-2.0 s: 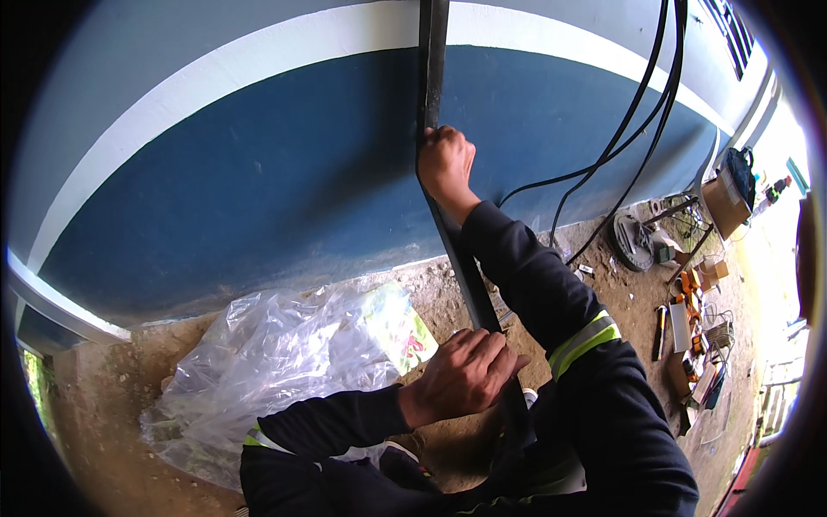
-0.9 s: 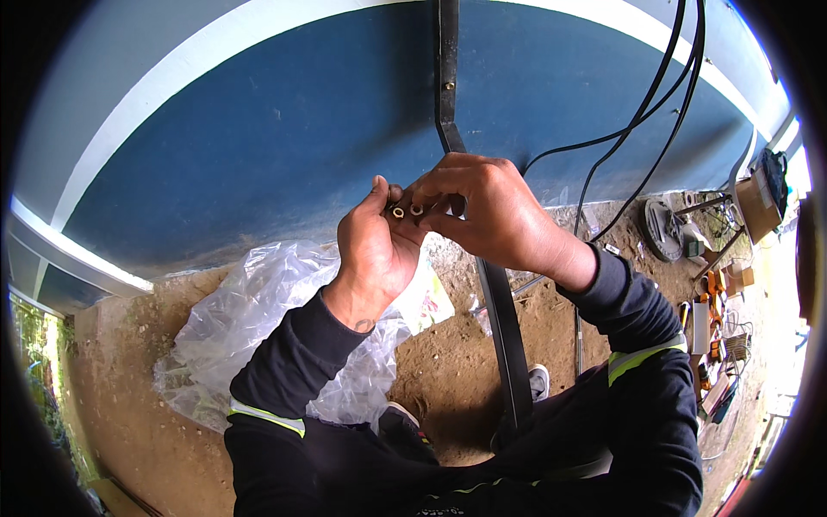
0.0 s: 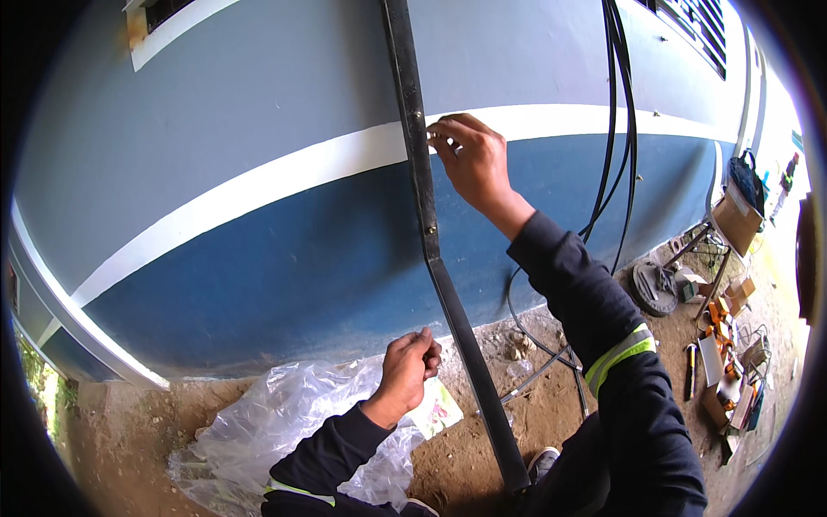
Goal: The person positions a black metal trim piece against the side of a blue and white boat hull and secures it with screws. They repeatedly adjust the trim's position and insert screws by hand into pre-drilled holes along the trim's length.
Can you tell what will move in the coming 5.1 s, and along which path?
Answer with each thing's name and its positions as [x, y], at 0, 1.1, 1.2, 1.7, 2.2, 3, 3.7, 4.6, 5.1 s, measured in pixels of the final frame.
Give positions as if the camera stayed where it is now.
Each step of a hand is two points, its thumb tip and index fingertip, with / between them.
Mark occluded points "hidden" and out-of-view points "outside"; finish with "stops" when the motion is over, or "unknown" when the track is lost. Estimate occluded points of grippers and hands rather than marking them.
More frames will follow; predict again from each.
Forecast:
small metal nut: [430, 133] [420, 119] [421, 117] [424, 119] hidden hidden [423, 121] stops
left hand: [426, 328]/[431, 346] [462, 392]/[470, 408] [463, 389]/[470, 407] [463, 399]/[481, 386] [463, 388]/[476, 395] [464, 392]/[475, 394] [457, 393]/[470, 392] [453, 390]/[466, 390] [454, 387]/[463, 391]
right hand: [434, 139]/[430, 127] [434, 138]/[418, 115] [433, 136]/[420, 113] [425, 130]/[426, 118] [433, 133]/[429, 112] [430, 128]/[432, 119] [425, 119]/[440, 121] [421, 118]/[431, 118] [430, 123]/[422, 111]

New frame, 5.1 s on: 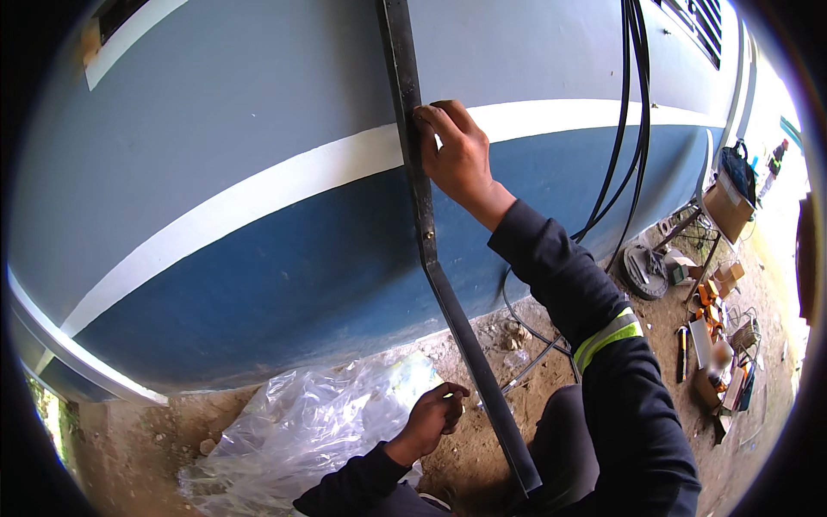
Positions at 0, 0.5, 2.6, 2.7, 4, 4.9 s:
right hand: [427, 122]/[419, 109] [417, 120]/[422, 114] [427, 133]/[431, 124] [426, 131]/[430, 121] [415, 118]/[423, 113] [411, 106]/[424, 115]

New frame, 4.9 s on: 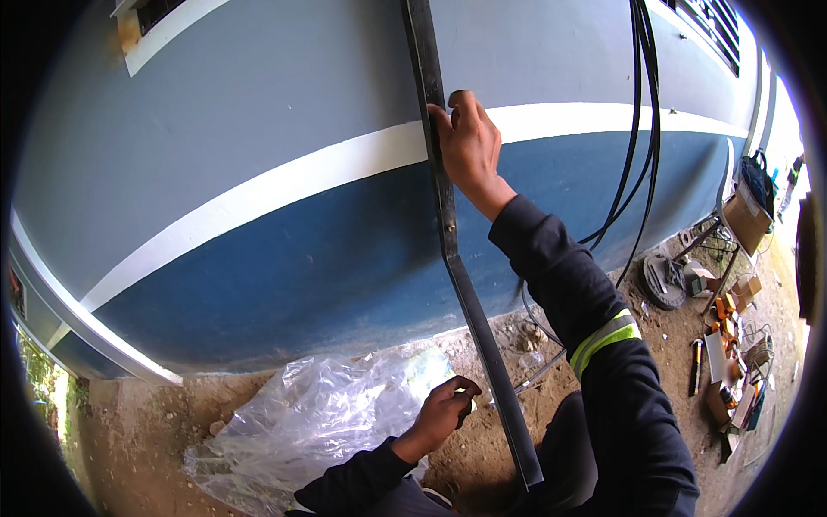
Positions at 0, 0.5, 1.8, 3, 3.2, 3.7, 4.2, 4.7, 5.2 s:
small metal nut: hidden hidden hidden [438, 382] [444, 338] [457, 187] [461, 44] outside outside
left hand: [471, 390]/[479, 391] [471, 390]/[478, 389] [458, 395]/[463, 399] [384, 357]/[443, 349] [392, 366]/[444, 357] [416, 368]/[448, 365] [451, 373]/[464, 369] [458, 373]/[471, 381] [482, 371]/[488, 388]
right hand: [435, 106]/[448, 115] [444, 118]/[445, 115] [424, 136]/[430, 111] [463, 395]/[452, 376] [454, 396]/[447, 380] [456, 394]/[455, 380] [467, 48]/[465, 43] outside outside

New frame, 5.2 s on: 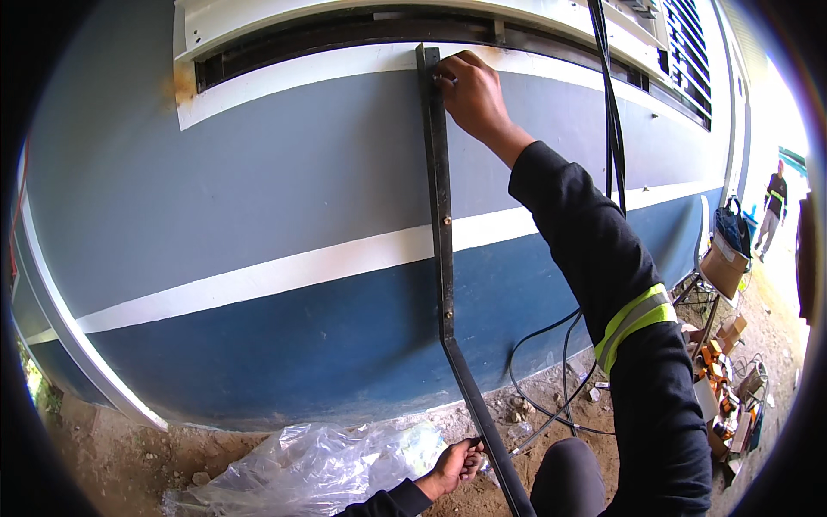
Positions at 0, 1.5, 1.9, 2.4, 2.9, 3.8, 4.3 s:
black metal angle bracket: [446, 306] [446, 306] [446, 306] [448, 299] [451, 297] [413, 318] [422, 317]
left hand: [475, 437]/[481, 451] [477, 435]/[487, 447] [446, 372]/[439, 378] [426, 104]/[412, 108] [422, 109]/[405, 121] [355, 135]/[327, 122] [365, 135]/[344, 125]
right hand: [442, 77]/[438, 66] [437, 64]/[440, 63] [443, 74]/[440, 70] [437, 83]/[434, 75] [430, 89]/[427, 78] [385, 112]/[384, 105] [381, 102]/[384, 100]

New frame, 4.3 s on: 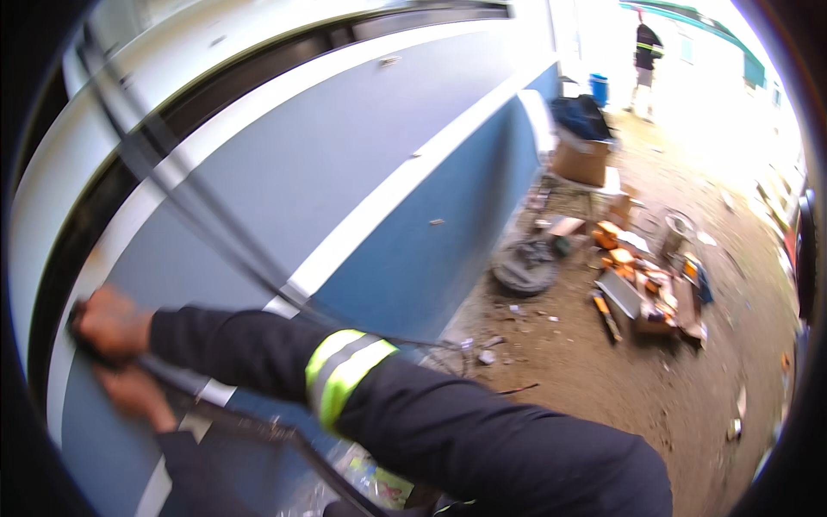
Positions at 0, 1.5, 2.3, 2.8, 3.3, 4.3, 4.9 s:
black metal angle bracket: [265, 428] [239, 420] [251, 432] [277, 429] [273, 428] [263, 428] [254, 421]
small metal nut: hidden hidden hidden hidden hidden [98, 302] [108, 345]
left hand: [116, 352]/[102, 354] [88, 335]/[83, 343] [96, 327]/[94, 340] [121, 308]/[99, 311] [131, 316]/[113, 325] [127, 326]/[117, 337] [80, 333]/[80, 339]
right hand: [98, 339]/[98, 334] [104, 286]/[95, 285] [66, 300]/[59, 297] unknown

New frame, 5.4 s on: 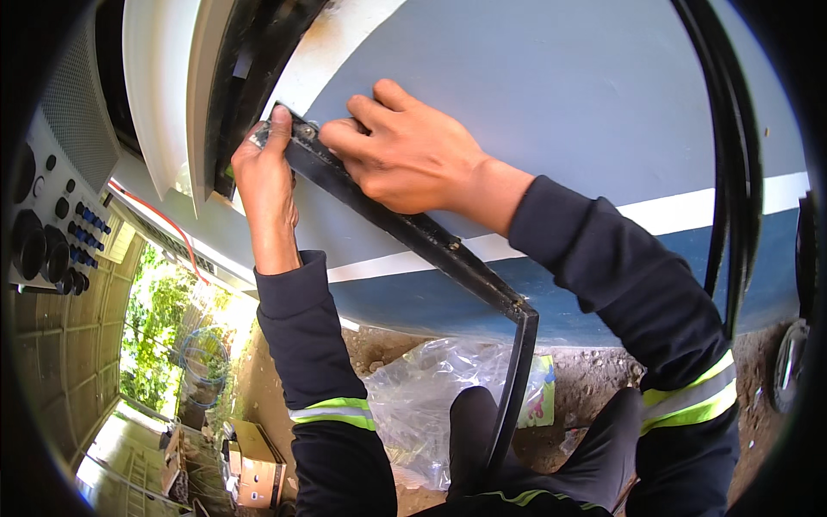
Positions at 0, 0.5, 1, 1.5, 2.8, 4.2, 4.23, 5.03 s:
black metal angle bracket: [507, 300] [478, 314] [462, 320] [448, 326] [500, 307] [490, 318] [488, 318] [481, 318]
small metal nut: [322, 133] [325, 128] [320, 119] [322, 110] hidden hidden hidden hidden
left hand: [281, 106]/[293, 123] [305, 92]/[311, 111] [309, 84]/[300, 104] [301, 83]/[295, 98] [317, 81]/[318, 114] [317, 69]/[313, 100] [317, 69]/[315, 103] [312, 72]/[313, 95]
right hand: [364, 166]/[360, 147] [347, 130]/[329, 131] [343, 115]/[317, 116] [335, 114]/[322, 110] [332, 124]/[343, 111] [323, 121]/[316, 119] [322, 121]/[315, 120] [324, 118]/[320, 115]

